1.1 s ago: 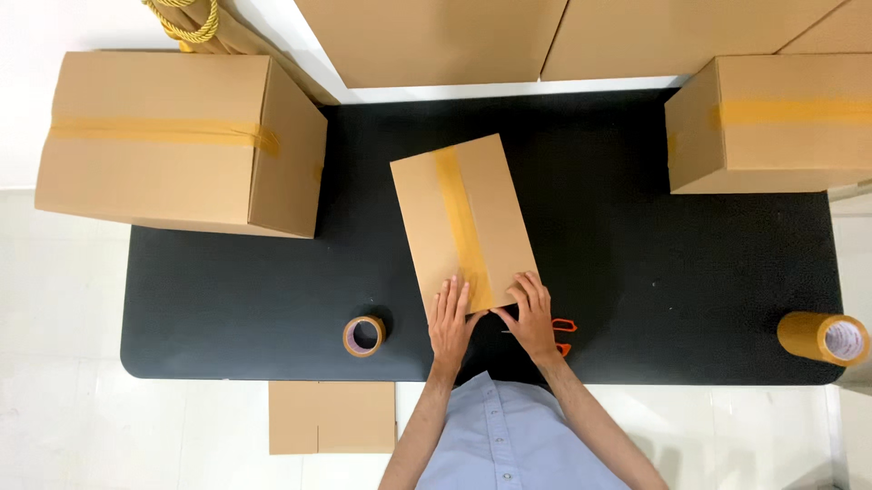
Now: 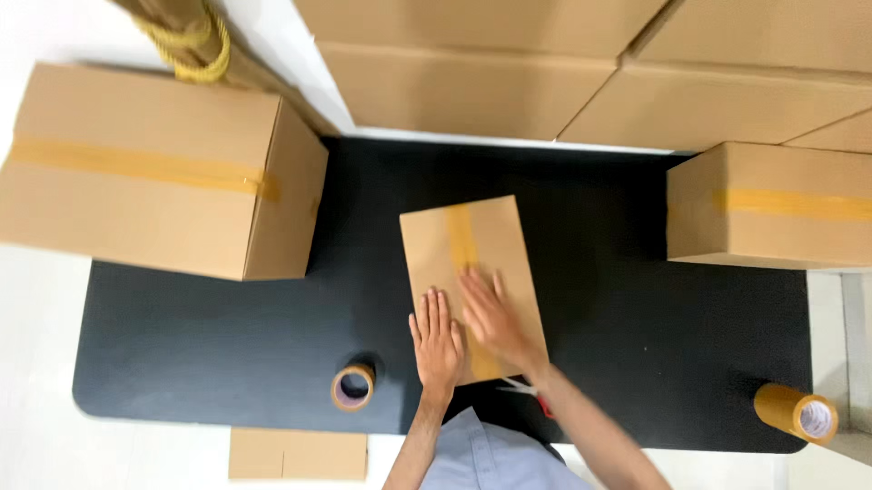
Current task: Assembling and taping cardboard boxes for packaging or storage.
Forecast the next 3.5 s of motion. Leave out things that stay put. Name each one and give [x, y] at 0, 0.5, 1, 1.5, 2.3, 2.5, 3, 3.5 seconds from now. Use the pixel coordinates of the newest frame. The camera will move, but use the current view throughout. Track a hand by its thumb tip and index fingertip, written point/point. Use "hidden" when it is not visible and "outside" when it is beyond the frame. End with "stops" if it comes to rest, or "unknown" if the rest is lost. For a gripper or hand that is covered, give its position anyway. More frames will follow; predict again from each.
small taped cardboard box: [473, 290] [473, 290] [491, 316] [526, 329] [595, 312] [611, 290] [628, 235] [652, 198]
left hand: [454, 323]/[441, 293] [450, 330]/[440, 297] [440, 393]/[410, 385] [449, 365]/[447, 345] [520, 333]/[498, 303] [537, 309]/[517, 280] [547, 257]/[523, 240] [580, 213]/[556, 196]
right hand: [464, 309]/[458, 279] [463, 214]/[445, 188] [529, 259]/[528, 227] [611, 347]/[622, 321] [676, 373]/[675, 352] [693, 348]/[693, 330] [727, 268]/[726, 280] [742, 228]/[744, 260]

